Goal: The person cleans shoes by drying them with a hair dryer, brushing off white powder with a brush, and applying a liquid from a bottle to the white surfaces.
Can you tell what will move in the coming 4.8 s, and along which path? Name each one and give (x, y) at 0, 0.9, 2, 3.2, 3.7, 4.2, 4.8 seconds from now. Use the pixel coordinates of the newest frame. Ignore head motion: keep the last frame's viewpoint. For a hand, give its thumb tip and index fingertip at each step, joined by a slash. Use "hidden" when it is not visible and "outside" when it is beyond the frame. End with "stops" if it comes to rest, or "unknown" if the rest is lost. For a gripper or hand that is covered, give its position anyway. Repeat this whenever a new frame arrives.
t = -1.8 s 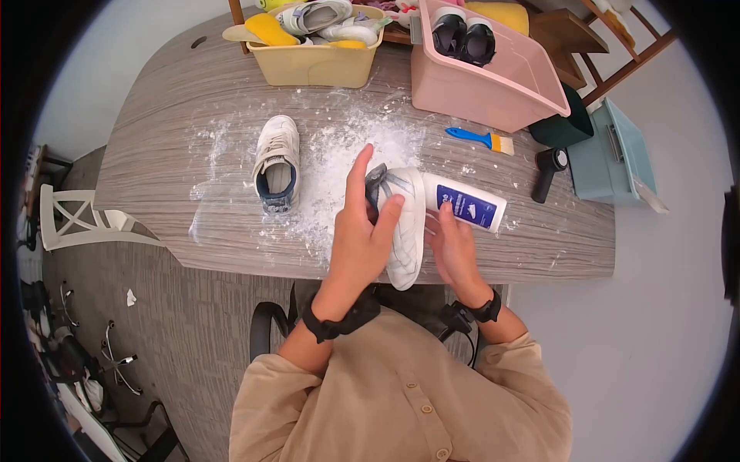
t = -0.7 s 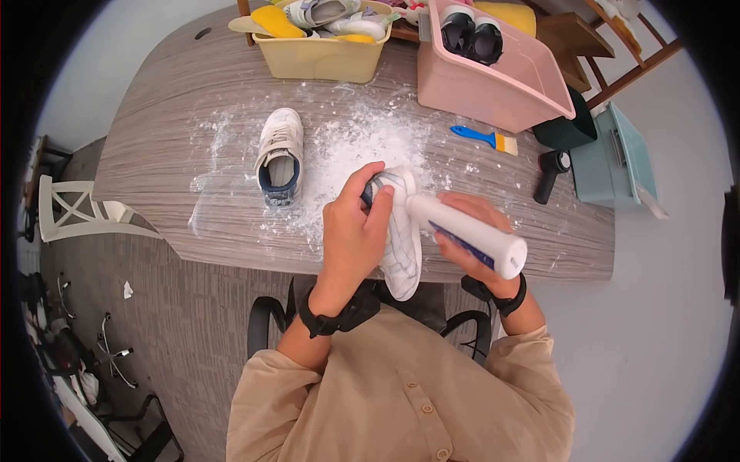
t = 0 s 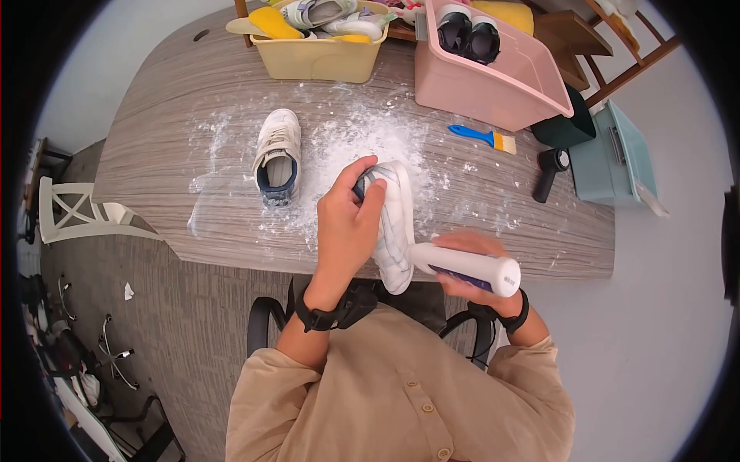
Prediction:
white sneaker with strap: (393, 228) (396, 233) (398, 230) (409, 197) (397, 201) (387, 201) (388, 204)
white bottle with blue label: (466, 267) (465, 224) (472, 248) (483, 197) (507, 182) (504, 183) (520, 215)
left hand: (379, 186)/(376, 165) (384, 188)/(379, 169) (384, 182)/(380, 164) (407, 202)/(369, 152) (409, 220)/(390, 157) (399, 212)/(383, 168) (389, 200)/(372, 162)
right hand: (438, 271)/(442, 241) (434, 227)/(443, 192) (439, 253)/(449, 218) (489, 201)/(452, 182) (493, 189)/(484, 185) (487, 190)/(479, 187) (498, 221)/(508, 203)

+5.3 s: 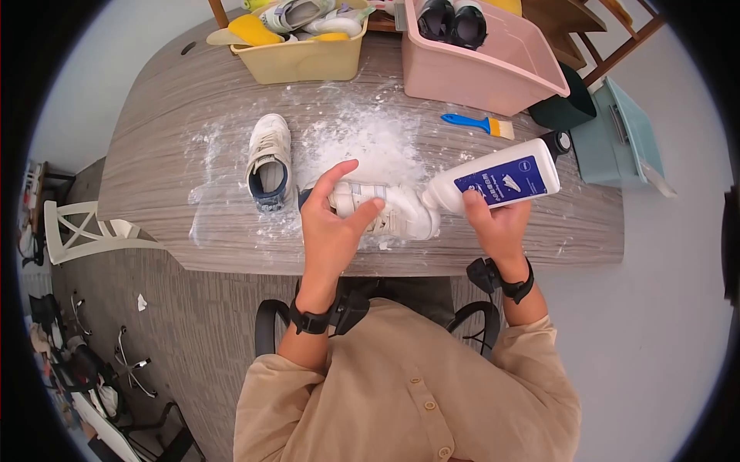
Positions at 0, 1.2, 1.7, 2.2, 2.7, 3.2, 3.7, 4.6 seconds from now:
white sneaker with strap: (377, 207) (389, 210) (396, 213) (398, 212) (404, 216) (400, 215) (397, 212) (394, 202)
white bottle with blue label: (494, 179) (510, 226) (497, 232) (509, 141) (517, 160) (517, 190) (513, 221) (502, 221)
left hand: (377, 203)/(357, 164) (375, 207)/(363, 180) (375, 203)/(367, 191) (390, 222)/(369, 198) (393, 218)/(370, 199) (383, 213)/(366, 196) (377, 206)/(369, 193) (364, 191)/(376, 182)
right hand: (463, 196)/(470, 178) (481, 231)/(487, 196) (462, 233)/(481, 199) (491, 150)/(482, 146) (493, 168)/(493, 161) (488, 196)/(509, 172) (475, 222)/(493, 190) (458, 220)/(474, 187)

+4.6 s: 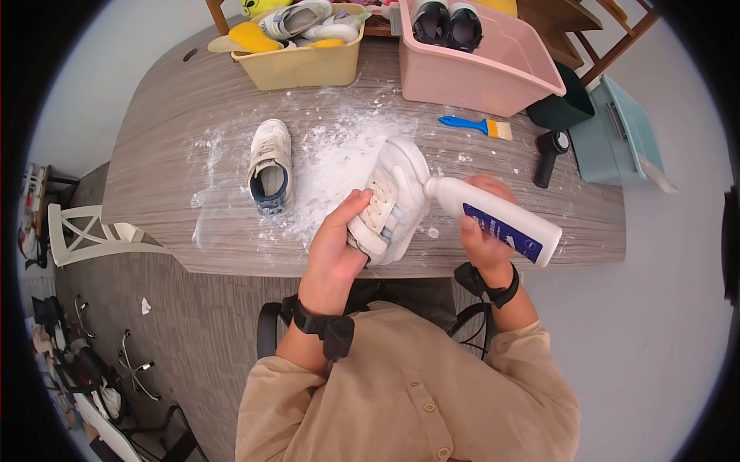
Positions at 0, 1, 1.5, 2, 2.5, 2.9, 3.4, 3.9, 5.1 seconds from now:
white sneaker with strap: (391, 203) (398, 168) (379, 165) (377, 165) (381, 185) (380, 187) (370, 184) (367, 174) (367, 165)
white bottle with blue label: (496, 219) (466, 181) (459, 175) (459, 173) (475, 139) (468, 143) (454, 171) (448, 201) (443, 260)
left hand: (361, 193)/(373, 184) (409, 196)/(365, 146) (396, 192)/(331, 137) (380, 196)/(377, 167) (386, 200)/(378, 177) (379, 195)/(371, 173) (371, 188)/(363, 168) (368, 182)/(362, 169) (371, 178)/(364, 167)
right hand: (453, 219)/(467, 187) (461, 171)/(424, 162) (457, 169)/(422, 160) (455, 168)/(424, 160) (442, 147)/(447, 140) (432, 152)/(441, 144) (414, 185)/(420, 168) (412, 208)/(422, 180) (415, 258)/(418, 235)

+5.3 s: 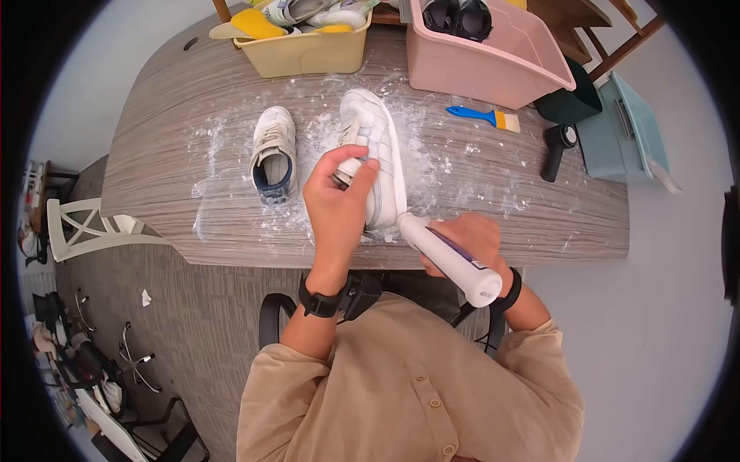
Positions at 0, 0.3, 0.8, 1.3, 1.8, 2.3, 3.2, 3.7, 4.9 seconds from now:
white sneaker with strap: (372, 156) (369, 161) (371, 173) (374, 175) (375, 175) (340, 134) (419, 143) stops
white bottle with blue label: (451, 258) (461, 260) (479, 247) (469, 254) (458, 263) (540, 187) (566, 145) (548, 118) (545, 117)
left hand: (373, 161)/(366, 152) (378, 164)/(349, 133) (395, 183)/(350, 124) (380, 175)/(348, 135) (362, 166)/(347, 140) (369, 182)/(371, 154) (433, 183)/(443, 162) stops
right hand: (421, 252)/(424, 231) (423, 261)/(427, 233) (437, 244)/(455, 207) (430, 244)/(446, 216) (449, 241)/(443, 221) (526, 183)/(532, 161) (571, 153)/(579, 147) (547, 121)/(567, 109) (547, 145)/(558, 165)

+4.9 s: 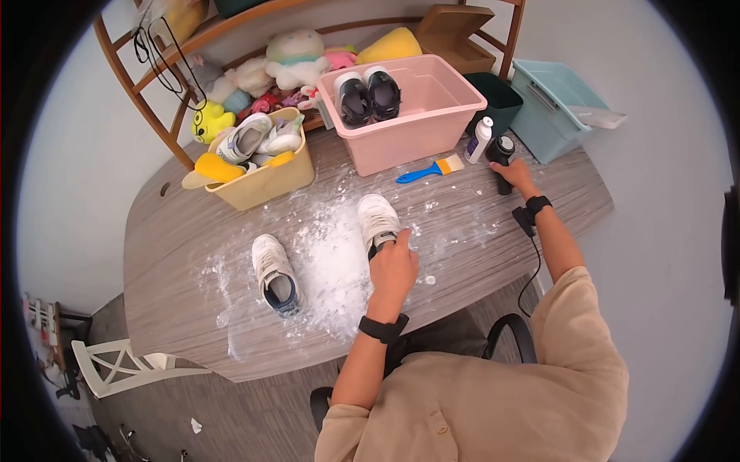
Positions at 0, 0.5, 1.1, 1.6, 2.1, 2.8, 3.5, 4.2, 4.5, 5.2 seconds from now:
white sneaker with strap: (379, 226) (380, 226) (380, 227) (380, 226) (379, 226) (369, 227) (375, 254) (360, 254) (346, 252) (343, 252)
black and red hair dryer: (502, 159) (501, 160) (506, 161) (507, 157) (507, 158) (437, 222) (419, 243) (429, 256) (422, 268) (420, 280)
left hand: (409, 252)/(409, 232) (409, 251)/(408, 232) (411, 243)/(408, 235) (408, 244)/(407, 235) (408, 244)/(407, 237) (395, 245)/(387, 220) (381, 263)/(373, 248) (373, 267)/(357, 263) (366, 272)/(350, 269) (370, 273)/(358, 269)
right hand: (491, 164)/(510, 174) (491, 164)/(508, 171) (495, 167)/(509, 166) (496, 165)/(509, 167) (496, 165)/(511, 164) (453, 221)/(445, 232) (444, 243)/(424, 255) (458, 262)/(436, 271) (448, 277)/(433, 284) (445, 292)/(433, 298)

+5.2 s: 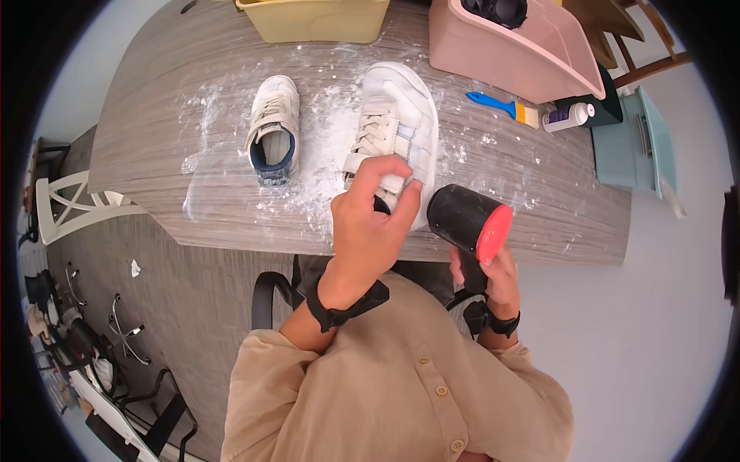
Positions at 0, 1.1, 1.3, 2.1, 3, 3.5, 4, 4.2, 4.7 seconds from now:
white sneaker with strap: (393, 139) (390, 139) (393, 138) (400, 142) (414, 155) (408, 154) (387, 143) (387, 145) (418, 159)
black and red hair dryer: (469, 228) (458, 235) (462, 238) (470, 239) (487, 225) (485, 237) (465, 267) (461, 269) (479, 259)
left hand: (413, 185)/(403, 171) (412, 192)/(401, 178) (411, 194)/(402, 182) (418, 207)/(413, 196) (431, 213)/(419, 205) (420, 204)/(406, 205) (410, 196)/(391, 201) (412, 203)/(397, 210) (437, 227)/(419, 231)
right hand: (484, 255)/(461, 251) (467, 262)/(455, 261) (468, 265)/(455, 264) (468, 272)/(459, 259) (487, 262)/(467, 231) (484, 275)/(467, 234) (465, 300)/(454, 279) (461, 298)/(451, 284) (472, 291)/(464, 278)

